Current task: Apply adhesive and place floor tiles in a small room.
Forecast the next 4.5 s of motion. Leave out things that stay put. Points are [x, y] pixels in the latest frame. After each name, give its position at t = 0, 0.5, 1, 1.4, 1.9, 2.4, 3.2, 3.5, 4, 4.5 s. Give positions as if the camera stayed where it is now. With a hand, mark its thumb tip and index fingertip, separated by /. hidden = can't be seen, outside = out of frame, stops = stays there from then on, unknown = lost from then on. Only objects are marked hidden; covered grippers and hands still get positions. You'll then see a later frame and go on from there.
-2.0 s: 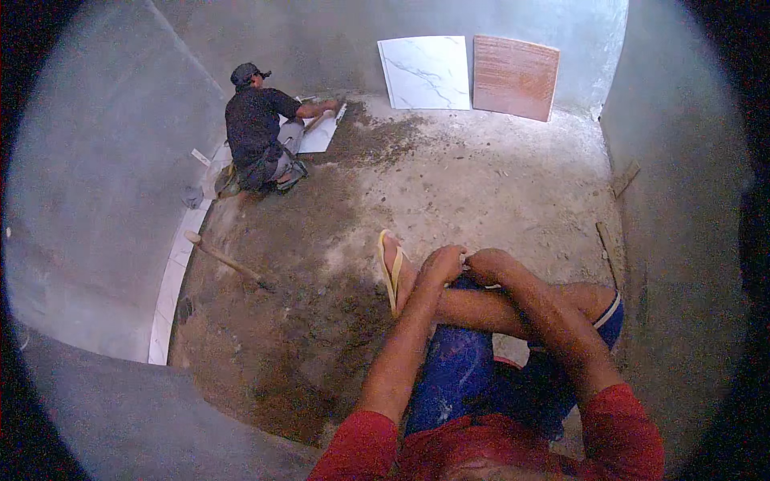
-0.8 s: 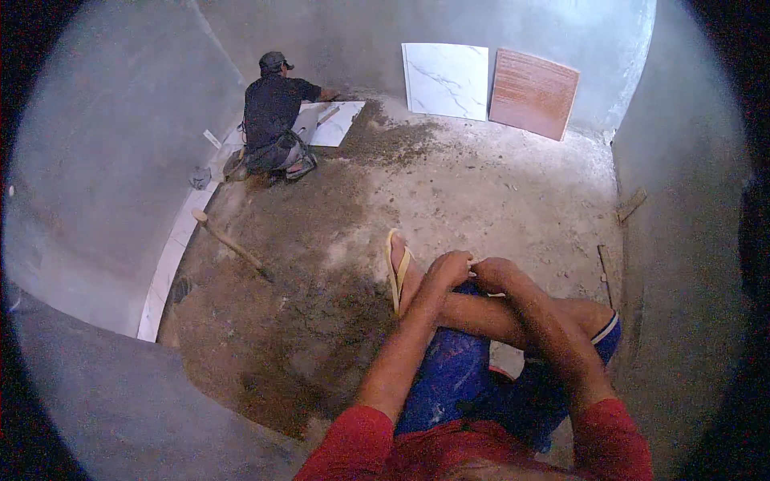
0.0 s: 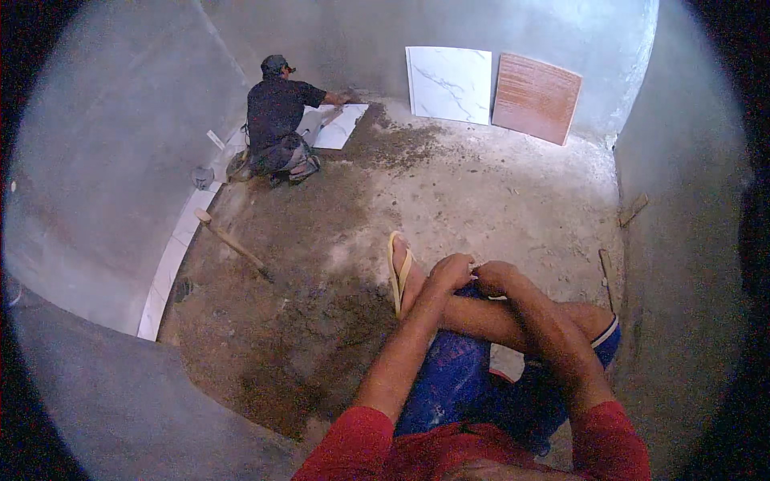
left hand: [466, 269]/[472, 259] [478, 273]/[481, 262] [442, 281]/[440, 269] [381, 306]/[379, 295] [376, 307]/[375, 294] unknown
right hand: [485, 286]/[479, 281] [490, 288]/[491, 285] [452, 294]/[449, 289] [393, 315]/[396, 311] [390, 314]/[390, 311] [381, 327]/[380, 325] [362, 363]/[362, 357] [352, 377]/[348, 367] [359, 382]/[357, 374] [365, 371]/[364, 366]

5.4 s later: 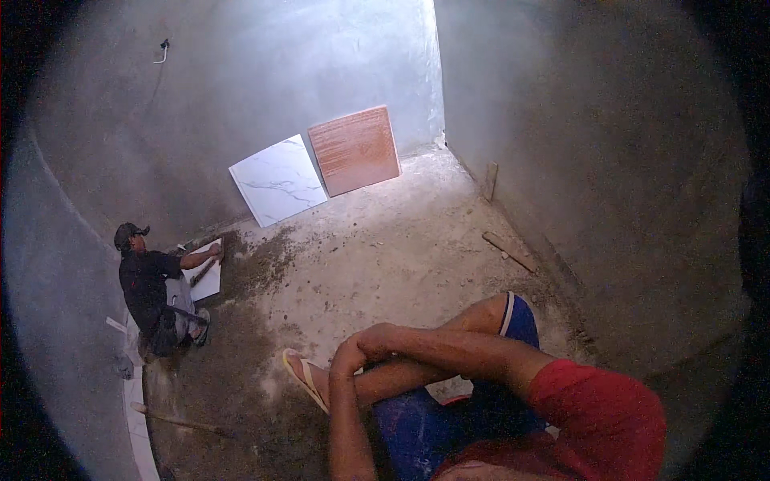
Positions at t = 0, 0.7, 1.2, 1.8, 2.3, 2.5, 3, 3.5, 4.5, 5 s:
hoe with wooden handle: [188, 423] [188, 423] [188, 423] [188, 423] [188, 423] [188, 423] [188, 423] [188, 423] [188, 423] [170, 364]
left hand: [378, 347]/[372, 332] [389, 323]/[390, 311] [398, 316]/[396, 303] [400, 315]/[399, 302] [408, 308]/[405, 297] [400, 319]/[397, 307] [407, 310]/[406, 302] [402, 310]/[398, 304] [202, 333]/[182, 318] [164, 361]/[140, 348]
right hand: [376, 356]/[375, 350] [386, 333]/[384, 328] [390, 327]/[390, 322] [402, 326]/[401, 321] [401, 312]/[401, 310] [392, 325]/[394, 322] [411, 318]/[412, 310] [409, 322]/[410, 312] [396, 332]/[396, 313] [402, 333]/[404, 320]

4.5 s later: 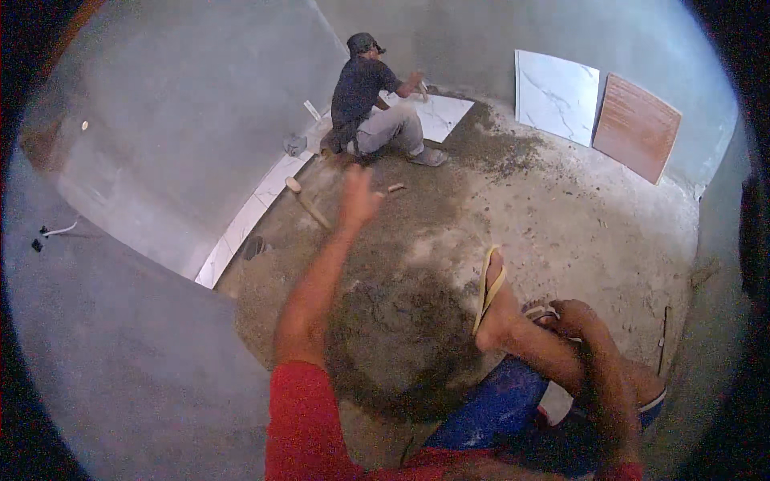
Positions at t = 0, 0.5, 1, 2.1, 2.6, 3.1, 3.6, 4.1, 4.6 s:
hoe with wooden handle: [314, 212] [336, 219] [331, 221] [377, 307] [384, 313] [374, 304] [377, 327] [395, 369] [361, 332]
left hand: [378, 190]/[368, 165] [314, 190]/[298, 166] [308, 195]/[296, 186] [386, 357]/[373, 345] [383, 367]/[366, 347] [369, 347]/[358, 327] [368, 387]/[354, 363] [377, 462]/[366, 437] [308, 378]/[308, 353]
right hand: [543, 320]/[553, 304] [548, 325]/[555, 315] [546, 323]/[554, 312] [556, 319]/[561, 313] [552, 319]/[557, 310] [554, 317]/[560, 305] [556, 318]/[562, 307] [563, 320]/[567, 308] [556, 320]/[560, 310]

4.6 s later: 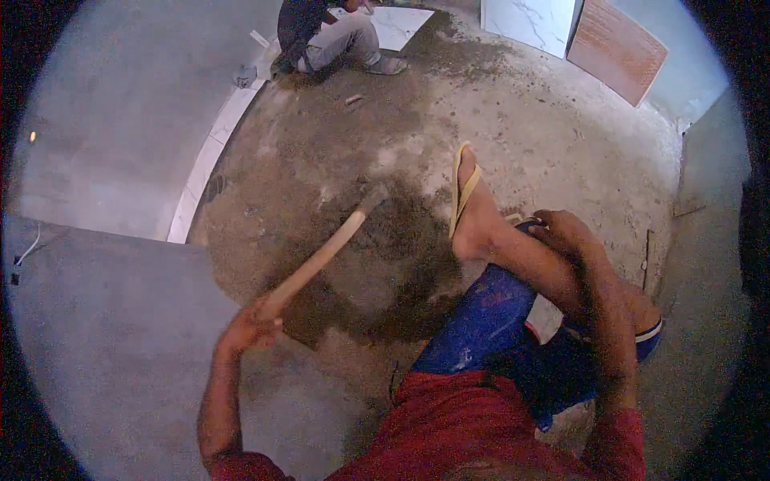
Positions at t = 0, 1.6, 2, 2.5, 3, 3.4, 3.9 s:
hoe with wooden handle: [320, 259] [360, 299] [331, 279] stops
left hand: [281, 319]/[276, 291] [337, 372]/[330, 348] [292, 345]/[290, 315] [302, 344]/[300, 310] [316, 297]/[304, 258] [324, 239]/[316, 206] [323, 203]/[318, 171]

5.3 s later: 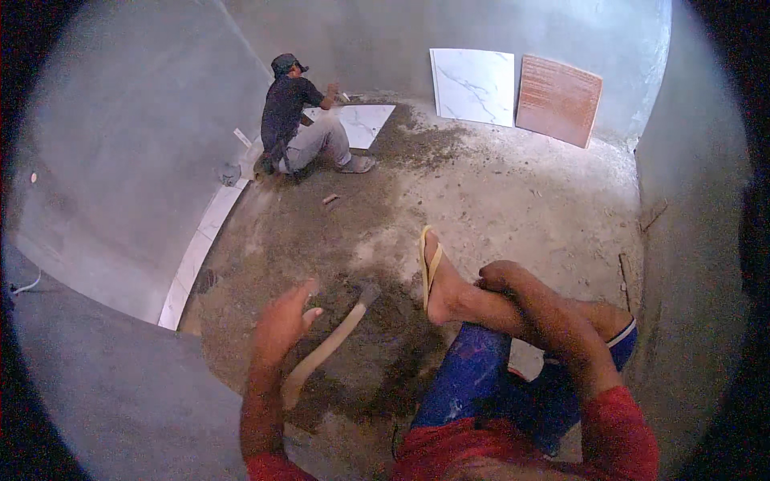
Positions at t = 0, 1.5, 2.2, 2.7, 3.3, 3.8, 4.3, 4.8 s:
hoe with wooden handle: [328, 345] [342, 340] [346, 337] [343, 337] [343, 338] [345, 338] [343, 339] [349, 336]
left hand: [320, 309]/[311, 278] [347, 358]/[343, 330] [354, 361]/[352, 338] [352, 363]/[351, 340] stops
right hand: [492, 295]/[492, 279] [481, 285]/[486, 276] [491, 297]/[494, 290] [480, 287]/[489, 283] stops

